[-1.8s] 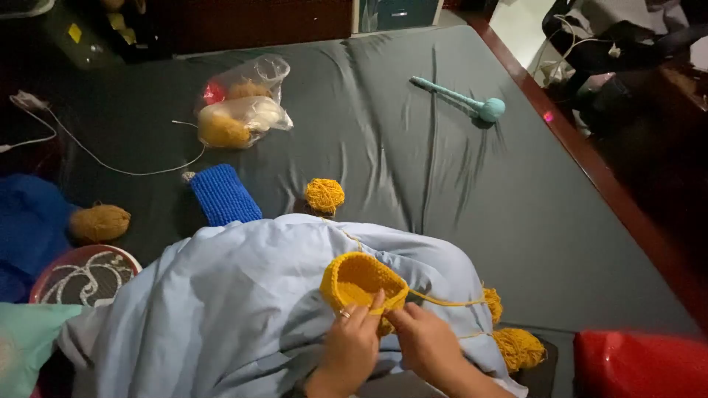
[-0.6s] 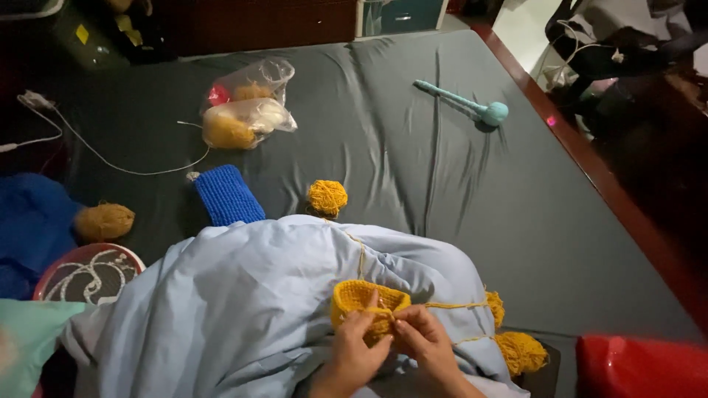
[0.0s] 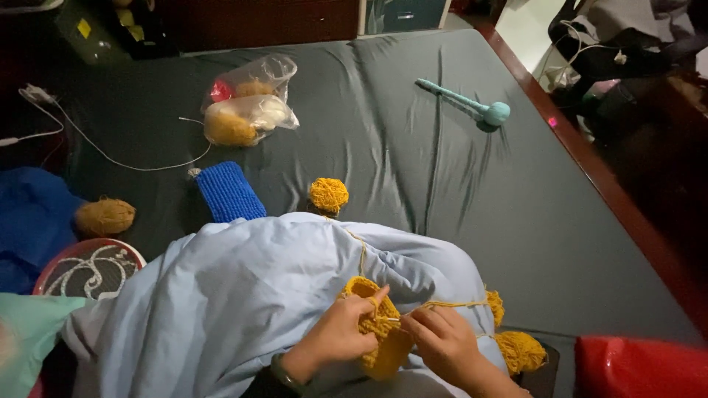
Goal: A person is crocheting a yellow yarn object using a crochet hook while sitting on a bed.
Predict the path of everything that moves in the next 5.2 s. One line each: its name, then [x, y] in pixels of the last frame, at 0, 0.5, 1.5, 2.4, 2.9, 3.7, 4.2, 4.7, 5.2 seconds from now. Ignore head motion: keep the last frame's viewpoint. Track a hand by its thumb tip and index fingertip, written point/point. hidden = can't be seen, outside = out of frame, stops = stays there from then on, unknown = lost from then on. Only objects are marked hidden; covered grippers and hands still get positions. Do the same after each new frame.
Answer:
yellow crocheted piece: [381, 329] [389, 345] [365, 293] [382, 306] [371, 301] [389, 329] [399, 328] [323, 289] [367, 328]
metal crochet hook: [395, 320] [400, 335] [386, 317] [387, 313] [392, 314] [402, 328] [387, 323] [343, 308] [369, 320]
left hand: [371, 338]/[388, 288] [374, 351]/[370, 342] [376, 324]/[385, 292] [374, 331]/[383, 324] [389, 333]/[374, 287] [373, 345]/[400, 318] [384, 342]/[410, 312] [325, 327]/[335, 305] [354, 329]/[363, 315]
right hand: [408, 324]/[404, 321] [410, 336]/[413, 328] [416, 334]/[388, 318] [418, 338]/[395, 312] [400, 324]/[398, 322] [418, 339]/[416, 328] [418, 332]/[398, 322] [365, 317]/[351, 309] [396, 320]/[375, 317]

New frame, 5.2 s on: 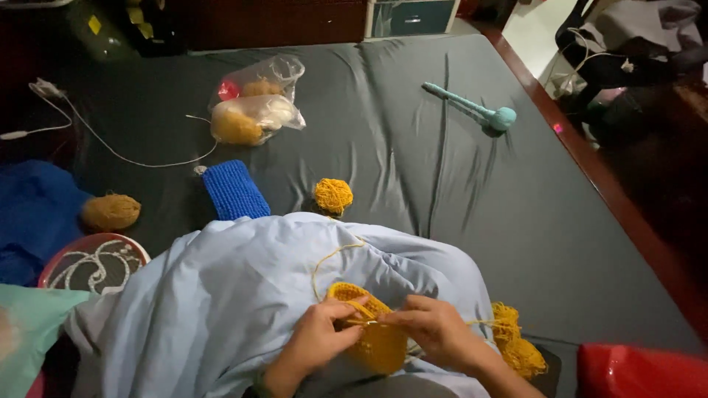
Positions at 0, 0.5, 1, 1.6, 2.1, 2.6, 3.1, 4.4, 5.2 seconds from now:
yellow crocheted piece: [372, 329] [354, 286] [374, 311] [374, 303] [380, 325] [387, 339] [405, 345] [381, 309] [382, 298]
metal crochet hook: [374, 322] [376, 306] [389, 313] [389, 311] [391, 317] [404, 329] [385, 329] [383, 311] [402, 314]
left hand: [358, 330]/[367, 317] [371, 313]/[380, 287] [365, 319]/[367, 310] [381, 321]/[388, 307] [374, 335]/[384, 297] [375, 353]/[396, 329] [384, 350]/[415, 330] [385, 321]/[388, 295] [396, 330]/[385, 287]
right hand: [401, 322]/[380, 318] [406, 325]/[382, 308] [404, 322]/[397, 313] [409, 328]/[394, 310] [406, 329]/[403, 316] [417, 339]/[414, 329] [410, 335]/[394, 330] [401, 325]/[401, 314] [410, 323]/[407, 320]

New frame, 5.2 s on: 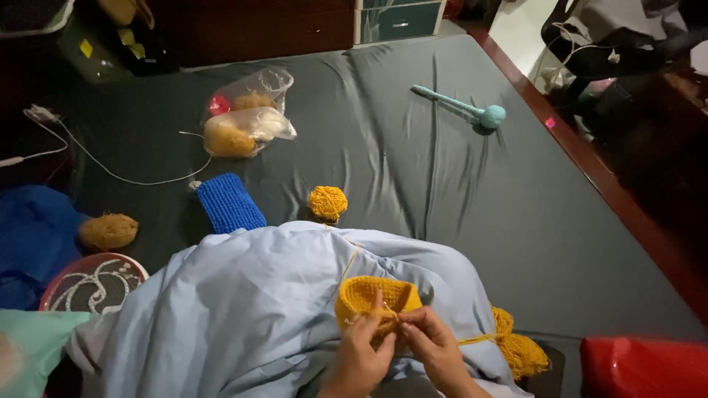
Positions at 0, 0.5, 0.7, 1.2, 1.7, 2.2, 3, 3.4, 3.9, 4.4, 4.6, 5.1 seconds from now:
yellow crocheted piece: [376, 303] [386, 326] [388, 330] [404, 343] [327, 293] [340, 312] [358, 291] [371, 309] [382, 308] [365, 313] [371, 305] [380, 337]
metal crochet hook: [397, 318] [398, 323] [402, 328] [396, 335] [336, 306] [349, 313] [376, 316] [388, 317] [380, 324] [397, 324] [395, 332] [400, 328]
left hand: [392, 335]/[379, 292] [380, 344]/[391, 290] [380, 350]/[400, 304] [388, 352]/[387, 347] [315, 328]/[330, 300] [333, 336]/[341, 329] [379, 317]/[379, 294] [368, 327]/[373, 301] [372, 336]/[366, 339] [390, 340]/[374, 291] [379, 338]/[376, 332] [369, 348]/[358, 331]
right hand: [406, 326]/[403, 324] [413, 330]/[411, 324] [419, 336]/[412, 329] [431, 344]/[402, 327] [362, 311]/[345, 304] [383, 319]/[359, 314] [393, 318]/[390, 313] [398, 329]/[399, 319] [405, 339]/[388, 318] [404, 331]/[407, 330] [404, 337]/[403, 331] [416, 335]/[409, 329]

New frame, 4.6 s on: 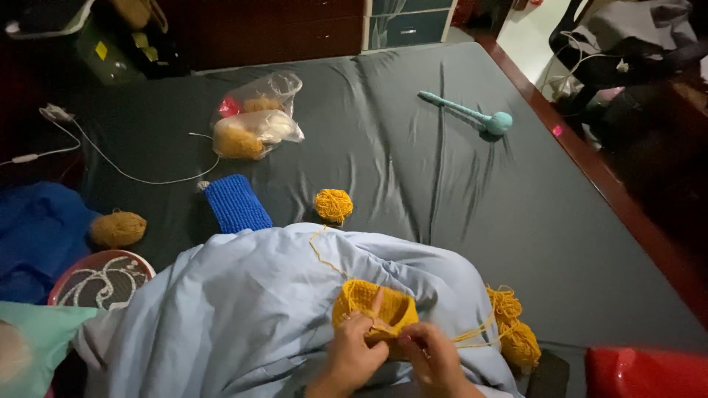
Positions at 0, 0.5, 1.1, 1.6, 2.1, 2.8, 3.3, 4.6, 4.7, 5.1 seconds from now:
yellow crocheted piece: [373, 308] [382, 341] [401, 358] [381, 334] [372, 301] [386, 310] [375, 311] [393, 351] stops
metal crochet hook: [396, 336] [402, 332] [381, 337] [389, 335] [396, 324] [386, 329] [394, 335] [418, 340] [420, 340] [426, 348]
left hand: [380, 342]/[378, 336] [370, 352]/[360, 334] [375, 356]/[404, 340] [375, 342]/[358, 342] [392, 327]/[385, 304] [380, 343]/[396, 320] [383, 341]/[378, 289] [390, 362]/[374, 344] [389, 362]/[375, 344] [392, 363]/[379, 355]
right hand: [406, 341]/[405, 335] [417, 339]/[411, 333] [411, 343]/[392, 337] [420, 342]/[395, 334] [402, 325]/[404, 321] [413, 346]/[395, 325] [405, 342]/[402, 338] [434, 340]/[431, 340] [435, 340]/[432, 340] [444, 341]/[445, 347]

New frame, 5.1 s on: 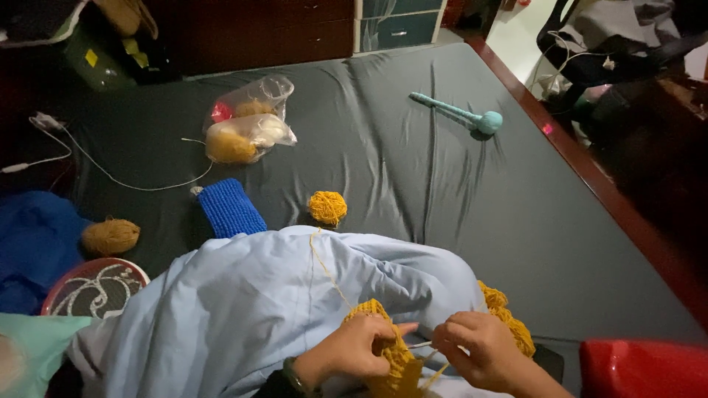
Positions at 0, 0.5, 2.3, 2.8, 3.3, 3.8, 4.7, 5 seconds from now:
yellow crocheted piece: [389, 353] [398, 328] [408, 319] [379, 328] [370, 345] [372, 334] [357, 328] [344, 303]
metal crochet hook: [420, 345] [399, 321] [434, 298] [377, 322] [379, 337] [379, 321] [366, 330] [377, 321]
left hand: [386, 361]/[374, 353] [388, 337]/[398, 322] [240, 375]/[249, 347] [378, 347]/[373, 292] [333, 357]/[356, 353] [365, 342]/[357, 324] [357, 340]/[359, 310] [362, 329]/[360, 294]
right hand: [438, 338]/[439, 344] [406, 329]/[401, 317] [440, 311]/[440, 307] [388, 327]/[389, 331] [384, 345]/[389, 338] [394, 326]/[392, 320] [398, 332]/[374, 328] [384, 329]/[382, 323]

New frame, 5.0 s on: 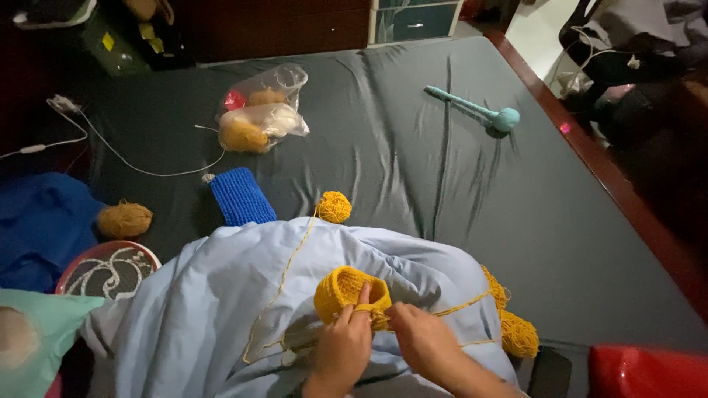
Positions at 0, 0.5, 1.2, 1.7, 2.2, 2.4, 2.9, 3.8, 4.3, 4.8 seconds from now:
yellow crocheted piece: [352, 296] [371, 317] [369, 305] [384, 332] [377, 339] [385, 342] [379, 317] [380, 302] [389, 307] [383, 300]
metal crochet hook: [384, 316] [383, 319] [390, 318] [393, 324] [413, 323] [410, 335] [386, 327] [394, 315] [403, 326] [398, 326]
left hand: [369, 323]/[368, 288] [363, 329]/[357, 329] [383, 338]/[382, 314] [372, 343]/[386, 296] [369, 351]/[362, 342] [383, 354]/[376, 345] [373, 336]/[367, 342] [388, 321]/[380, 286] [376, 330]/[386, 320] [383, 336]/[377, 293]
right hand: [390, 324]/[389, 318] [398, 328]/[398, 322] [399, 330]/[396, 325] [414, 330]/[407, 324] [424, 331]/[417, 330] [422, 335]/[429, 333] [416, 333]/[394, 324] [399, 318]/[405, 315] [416, 335]/[409, 323] [404, 331]/[402, 329]

